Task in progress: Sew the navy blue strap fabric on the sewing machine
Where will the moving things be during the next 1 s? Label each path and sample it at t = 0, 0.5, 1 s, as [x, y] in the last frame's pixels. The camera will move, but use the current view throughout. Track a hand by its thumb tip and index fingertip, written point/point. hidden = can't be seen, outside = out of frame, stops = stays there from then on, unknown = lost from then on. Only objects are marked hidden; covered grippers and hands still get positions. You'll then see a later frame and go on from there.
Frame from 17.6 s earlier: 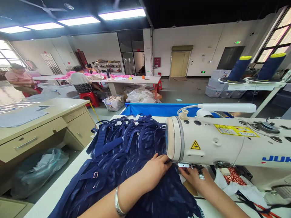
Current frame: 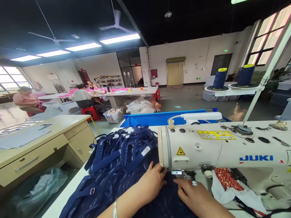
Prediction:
navy blue strap garment: [167, 194] [169, 197] [174, 198]
right hand: [180, 187]/[172, 179] [184, 179]/[173, 174] [182, 176]/[177, 175]

